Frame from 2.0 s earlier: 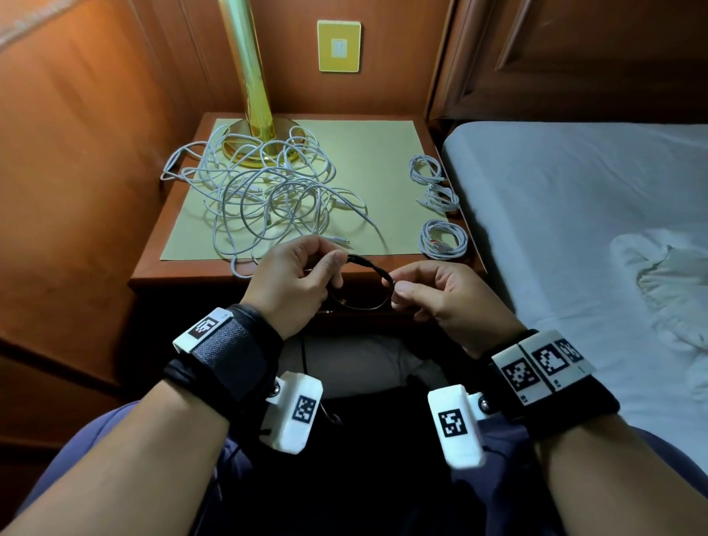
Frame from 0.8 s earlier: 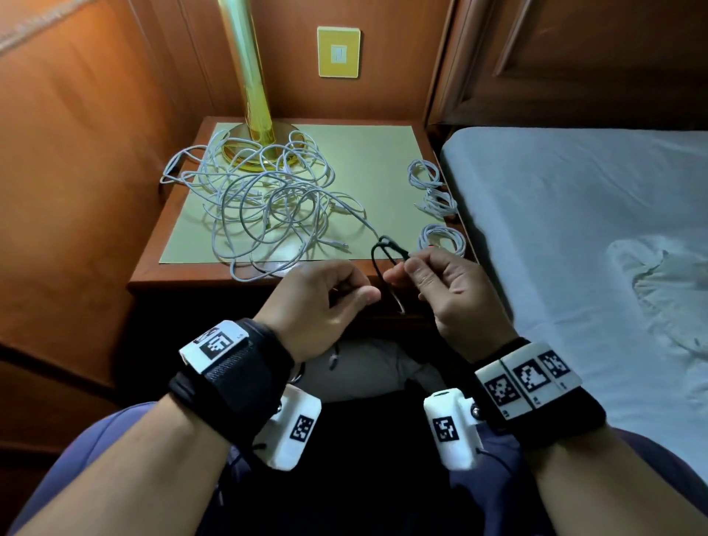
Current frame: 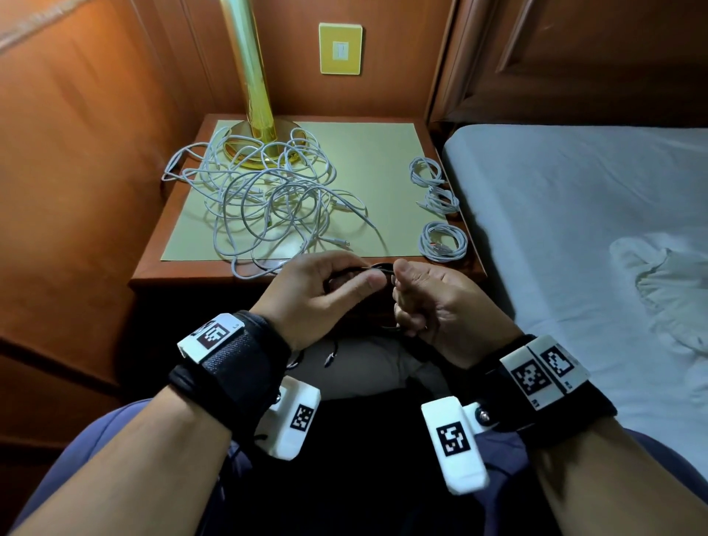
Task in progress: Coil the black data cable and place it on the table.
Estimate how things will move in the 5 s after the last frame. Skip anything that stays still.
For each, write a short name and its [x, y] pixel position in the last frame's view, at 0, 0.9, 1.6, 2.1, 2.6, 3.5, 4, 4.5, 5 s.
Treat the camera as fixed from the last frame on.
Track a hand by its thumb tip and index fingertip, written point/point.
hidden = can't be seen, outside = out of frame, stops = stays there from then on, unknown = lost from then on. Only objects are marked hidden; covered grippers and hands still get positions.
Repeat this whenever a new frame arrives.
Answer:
black data cable: [378, 282] [480, 228] [550, 234] [436, 247] [502, 225] [408, 259] [411, 273] [435, 255] [420, 289]
left hand: [376, 272]/[371, 282] [340, 275]/[338, 287] [275, 226]/[278, 248] [347, 308]/[347, 296] [354, 308]/[379, 298] [375, 285]/[369, 295] [391, 283]/[390, 281] [357, 239]/[344, 271] [390, 320]/[406, 327]
right hand: [397, 263]/[409, 290] [519, 221]/[521, 245] [590, 227]/[586, 246] [471, 219]/[483, 251] [544, 209]/[540, 236] [384, 284]/[406, 281] [414, 270]/[431, 272] [454, 261]/[473, 264] [433, 271]/[453, 279]

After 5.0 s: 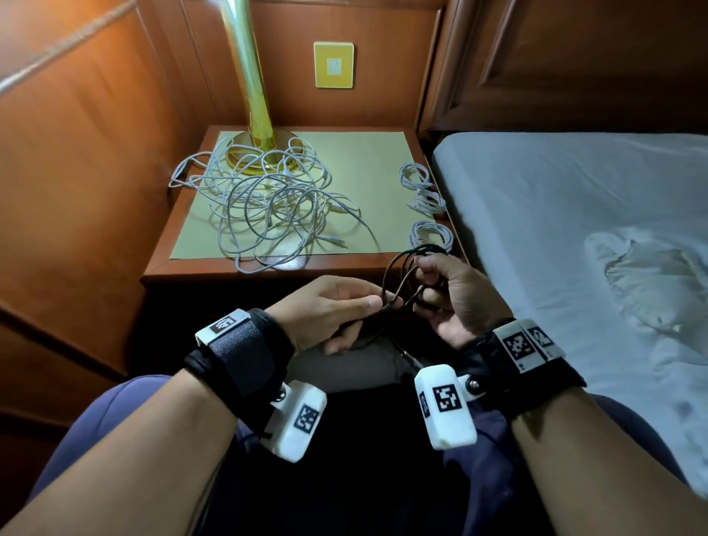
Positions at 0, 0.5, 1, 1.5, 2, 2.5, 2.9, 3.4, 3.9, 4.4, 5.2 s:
black data cable: [405, 274] [420, 392] [418, 393] [355, 439] [354, 419] [348, 425] [410, 357] [412, 377] [351, 420] [365, 424] [359, 405]
left hand: [379, 301]/[393, 308] [304, 373]/[311, 395] [251, 394]/[218, 339] [314, 397]/[310, 429] [347, 423]/[348, 443] [330, 397]/[323, 438] [281, 365]/[292, 379] [350, 446]/[365, 450] [316, 406]/[327, 404] [335, 421]/[346, 397] [313, 402]/[331, 408]
right hand: [417, 259]/[434, 265] [409, 399]/[416, 404] [406, 392]/[445, 410] [370, 406]/[378, 450] [379, 373]/[383, 426] [375, 380]/[395, 426] [452, 333]/[469, 382] [424, 359]/[409, 401] [359, 409]/[369, 456] [404, 370]/[430, 433] [402, 360]/[404, 410]

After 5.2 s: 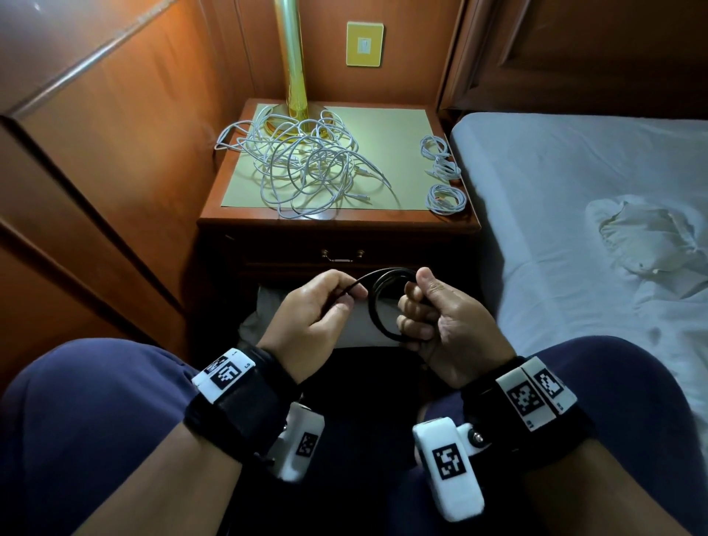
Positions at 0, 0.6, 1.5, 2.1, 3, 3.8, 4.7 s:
black data cable: [387, 296] [376, 304] [408, 279] [424, 283] [378, 311] [378, 300] [382, 296]
left hand: [352, 293]/[365, 299] [345, 283]/[368, 295] [335, 315]/[356, 294] [381, 333]/[398, 334] [355, 307]/[365, 306] [371, 306]/[372, 293] [369, 304]/[366, 278]
right hand: [421, 266]/[422, 297] [402, 277]/[401, 309] [434, 256]/[428, 287] [435, 256]/[430, 281] [398, 275]/[411, 310] [396, 275]/[393, 311] [404, 271]/[395, 302]

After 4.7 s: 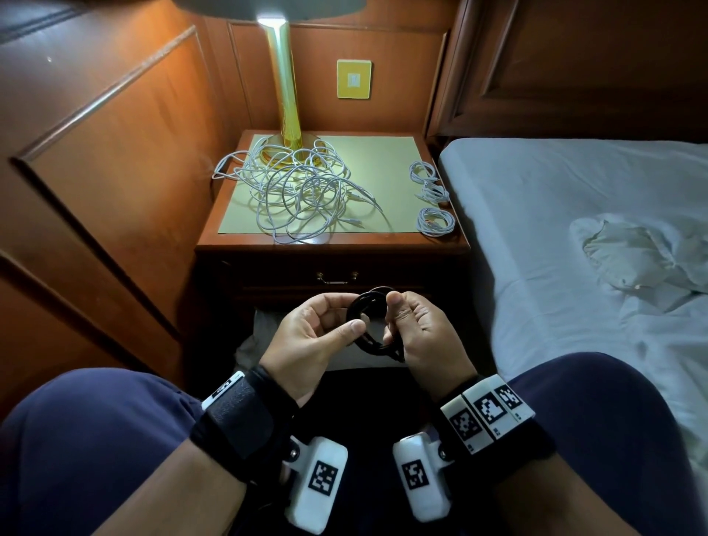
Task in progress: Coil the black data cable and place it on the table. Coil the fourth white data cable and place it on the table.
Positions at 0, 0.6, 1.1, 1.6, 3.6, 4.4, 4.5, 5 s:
black data cable: [374, 318] [363, 320] [373, 312] [366, 285] [403, 147] stops
white data cable: hidden hidden hidden hidden hidden [340, 177] [351, 169] [370, 178]
left hand: [361, 326]/[358, 301] [337, 319]/[351, 302] [354, 321]/[354, 303] [332, 281]/[333, 269] [342, 146]/[344, 147] [326, 217]/[323, 214] [330, 220]/[323, 206] [313, 208]/[313, 202]
right hand: [394, 294]/[387, 323] [379, 297]/[378, 327] [395, 289]/[387, 318] [388, 277]/[387, 281] [413, 145]/[417, 147] [366, 195]/[370, 211] [380, 180]/[385, 204] [416, 154]/[425, 183]

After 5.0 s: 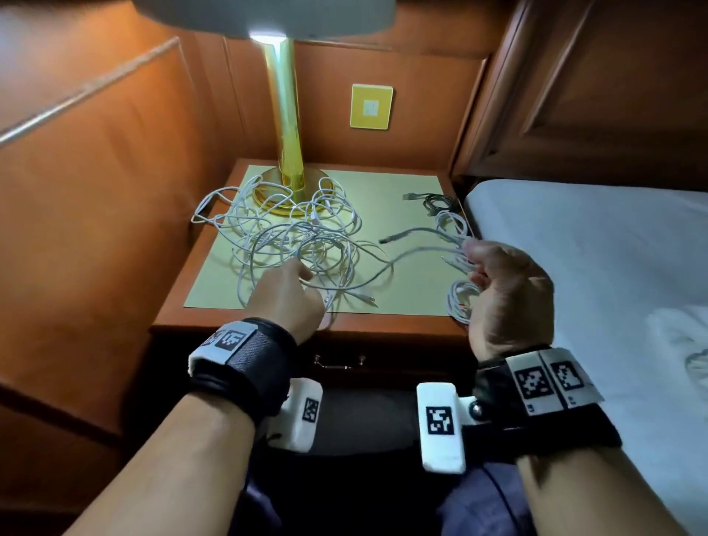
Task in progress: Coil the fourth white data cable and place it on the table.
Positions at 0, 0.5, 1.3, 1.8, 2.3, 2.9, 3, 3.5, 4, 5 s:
white data cable: [393, 259] [340, 280] [406, 260] [393, 246] [364, 288] [363, 290] [361, 290] [374, 286] [386, 270] outside
left hand: [310, 287]/[311, 276] [331, 286]/[356, 259] [306, 282]/[324, 273] [281, 219]/[290, 209] [283, 227]/[288, 228] [307, 267]/[314, 236] [310, 274]/[325, 241] [320, 311]/[355, 289] [292, 267]/[307, 246] [258, 485]/[289, 524]
right hand: [468, 245]/[476, 279] [373, 275]/[392, 232] [408, 210]/[403, 190] [418, 231]/[371, 238] [379, 250]/[386, 295] [369, 241]/[376, 260] [368, 235]/[372, 250] [377, 242]/[374, 241] [406, 247]/[401, 240] outside/[290, 504]

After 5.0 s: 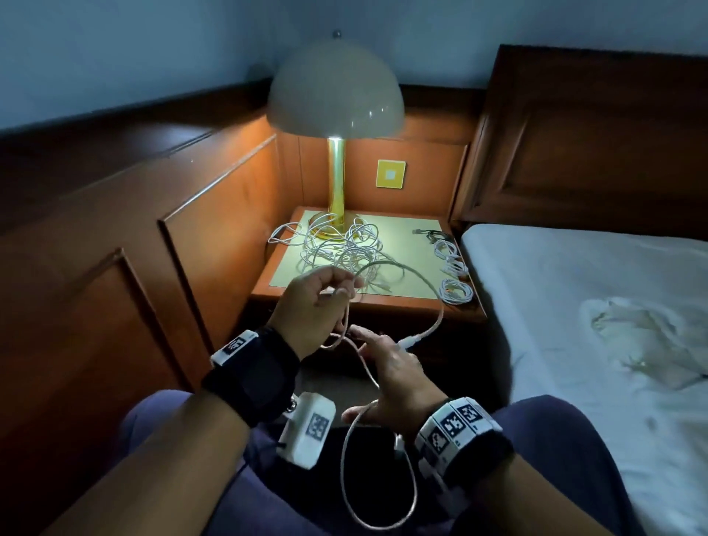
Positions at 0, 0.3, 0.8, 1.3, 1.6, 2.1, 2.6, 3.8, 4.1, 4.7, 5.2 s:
white data cable: [352, 320] [343, 292] [371, 310] [401, 304] [382, 341] [373, 357] [374, 353] [367, 342] [364, 344] [445, 283] [420, 265]
left hand: [344, 286]/[357, 288] [335, 281]/[348, 285] [339, 322]/[346, 326] [354, 340]/[349, 351] [363, 345]/[372, 337] [362, 338]/[361, 348] [364, 335]/[361, 349] [355, 319]/[357, 326] [358, 324]/[359, 327] [339, 336]/[331, 346] [336, 338]/[344, 336]
right hand: [342, 416]/[348, 330] [404, 377]/[416, 311] [409, 328]/[412, 343] [464, 300]/[447, 299] [398, 340]/[396, 353] [386, 356]/[376, 361] [383, 354]/[380, 352] [384, 356]/[390, 360] [383, 344]/[381, 353] [492, 283]/[486, 286] [452, 296]/[441, 308]

